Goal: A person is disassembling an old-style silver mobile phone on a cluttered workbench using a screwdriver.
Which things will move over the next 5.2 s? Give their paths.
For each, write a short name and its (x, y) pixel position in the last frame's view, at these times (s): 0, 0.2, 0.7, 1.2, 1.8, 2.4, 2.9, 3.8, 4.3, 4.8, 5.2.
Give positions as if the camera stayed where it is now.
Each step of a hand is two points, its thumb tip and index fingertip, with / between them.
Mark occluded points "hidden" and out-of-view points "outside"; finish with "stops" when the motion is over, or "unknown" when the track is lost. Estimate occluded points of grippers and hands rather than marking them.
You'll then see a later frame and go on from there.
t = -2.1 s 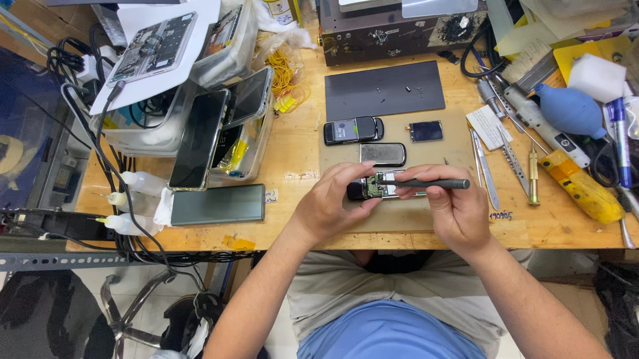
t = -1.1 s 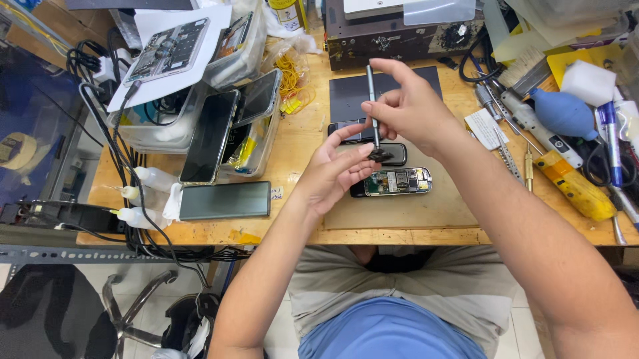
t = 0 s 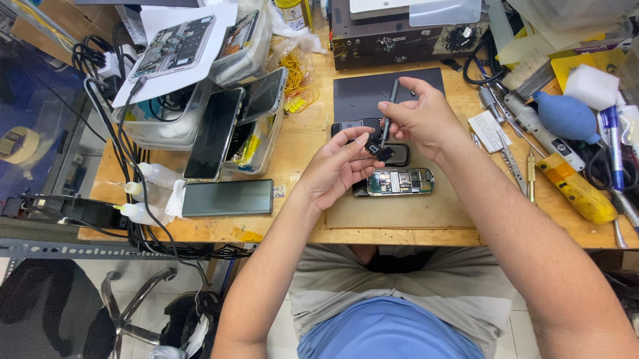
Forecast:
grey precision screwdriver: (390, 112) (401, 108) (421, 115) (427, 113) (483, 99) (491, 96) (495, 165) (481, 196) stops
small black and green circuit module: (378, 150) (364, 150) (339, 147) (354, 161) (368, 176) (373, 180) stops
grey-blue phone battery: (350, 126) (350, 126) (350, 126) (350, 126) (350, 126) (350, 126) (350, 126) (354, 129) (335, 145) (335, 158) (335, 158)
small black phone cover cap: (371, 126) (371, 126) (371, 126) (371, 126) (371, 126) (371, 126) (371, 126) (371, 126) (374, 128) (419, 104) (411, 122)
left hand: (364, 139)/(369, 132) (349, 142)/(362, 137) (325, 142)/(343, 133) (352, 171)/(335, 134) (370, 186)/(360, 148) (378, 191)/(370, 152) (381, 191)/(374, 154) (347, 146)/(347, 103) (325, 162)/(317, 124) (343, 146)/(349, 105) (335, 146)/(331, 106)
right hand: (378, 105)/(401, 84) (388, 101)/(413, 83) (413, 115)/(420, 102) (413, 121)/(420, 108) (465, 111)/(472, 104) (466, 122)/(471, 123) (464, 163)/(457, 151) (456, 161)/(444, 147) (370, 143)/(364, 116) (418, 119)/(415, 84) (407, 136)/(403, 110)

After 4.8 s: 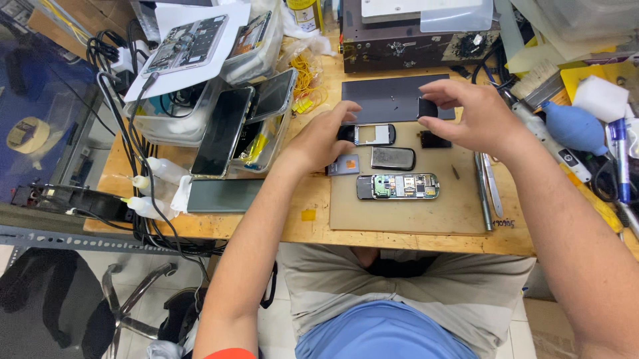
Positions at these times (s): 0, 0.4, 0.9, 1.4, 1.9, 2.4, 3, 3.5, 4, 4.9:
black phone housing frame: (367, 134) (363, 129) (389, 180) (402, 184) (405, 185) stops
small black phone cover cap: (427, 110) (419, 127) (399, 137) stops
left hand: (350, 149)/(357, 109) (342, 149)/(339, 108) (363, 199)/(360, 157) (379, 202)/(379, 160) (376, 202)/(376, 156) (372, 198)/(391, 150) (375, 200)/(388, 166) (382, 202)/(389, 155) (382, 201)/(386, 149) (378, 203)/(385, 149)
right hand: (426, 125)/(424, 89) (414, 141)/(411, 115) (417, 169)/(412, 145) (426, 199)/(418, 167) (431, 199)/(422, 170) (428, 201)/(422, 167) (407, 196)/(408, 172) stops

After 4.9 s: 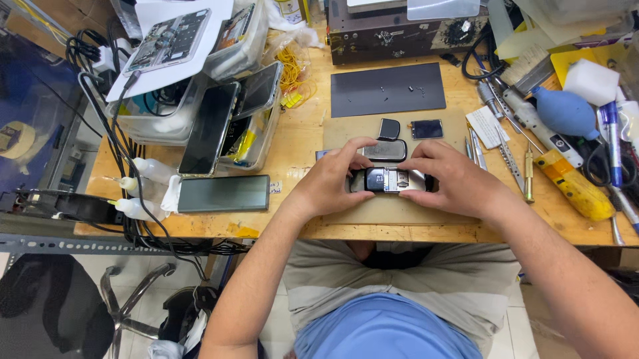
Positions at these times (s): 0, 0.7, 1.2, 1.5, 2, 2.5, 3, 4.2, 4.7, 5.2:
black phone housing frame: (398, 179) (398, 179) (399, 177) (426, 154) (436, 153) (438, 154) (400, 179) (397, 181) stops
left hand: (369, 198)/(374, 143) (369, 200)/(374, 147) (370, 200)/(372, 142) (373, 196)/(370, 145) (375, 196)/(374, 147) (374, 193)/(383, 163) (375, 203)/(369, 149) (372, 199)/(364, 142) (371, 197)/(379, 162) (370, 197)/(382, 167)
right hand: (402, 194)/(400, 168) (400, 194)/(398, 165) (402, 187)/(401, 161) (428, 169)/(431, 143) (439, 168)/(443, 145) (440, 169)/(444, 145) (406, 192)/(404, 166) (404, 194)/(400, 168) (416, 195)/(414, 173) (399, 198)/(394, 172)

